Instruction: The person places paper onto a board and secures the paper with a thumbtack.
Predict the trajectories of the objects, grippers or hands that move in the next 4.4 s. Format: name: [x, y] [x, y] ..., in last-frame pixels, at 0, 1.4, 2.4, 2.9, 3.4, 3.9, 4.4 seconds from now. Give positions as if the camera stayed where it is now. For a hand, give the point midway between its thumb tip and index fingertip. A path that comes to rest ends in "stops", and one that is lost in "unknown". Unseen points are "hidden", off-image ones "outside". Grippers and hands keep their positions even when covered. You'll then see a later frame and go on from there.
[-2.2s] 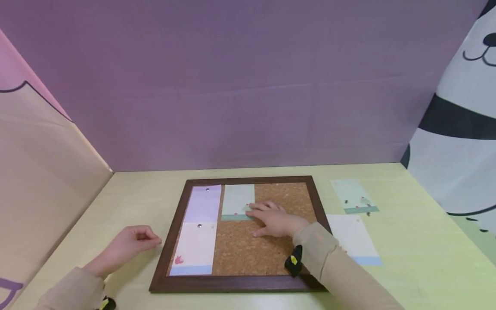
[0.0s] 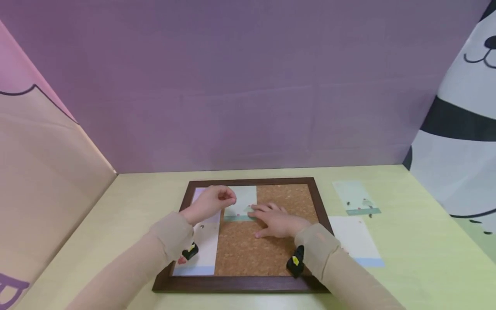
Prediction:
left hand: [237, 200] [244, 188] stops

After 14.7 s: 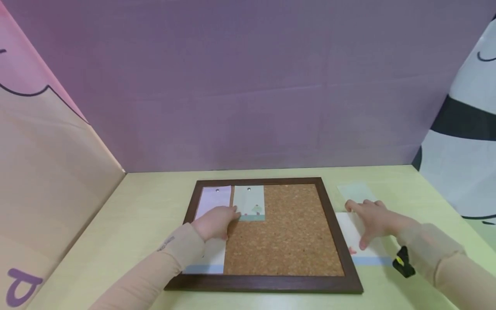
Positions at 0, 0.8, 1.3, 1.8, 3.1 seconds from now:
white note paper with blue stripe and red figure: [360, 239] [370, 238] [374, 227] [366, 228] [283, 240]
right hand: [353, 230] [364, 217] [371, 206] [362, 206] [289, 217]

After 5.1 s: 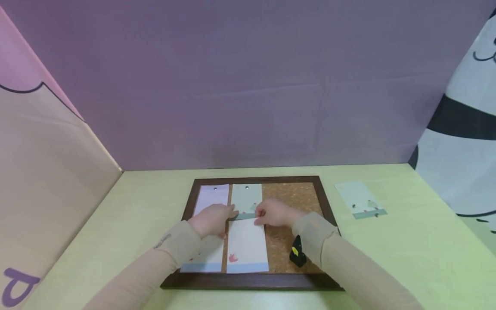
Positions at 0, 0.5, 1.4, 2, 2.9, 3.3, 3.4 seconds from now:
left hand: [234, 223] [234, 222] [233, 223] [236, 229] [235, 252] [235, 251] unknown
right hand: [257, 223] [257, 223] [258, 224] [258, 221] [257, 222] [266, 213] unknown

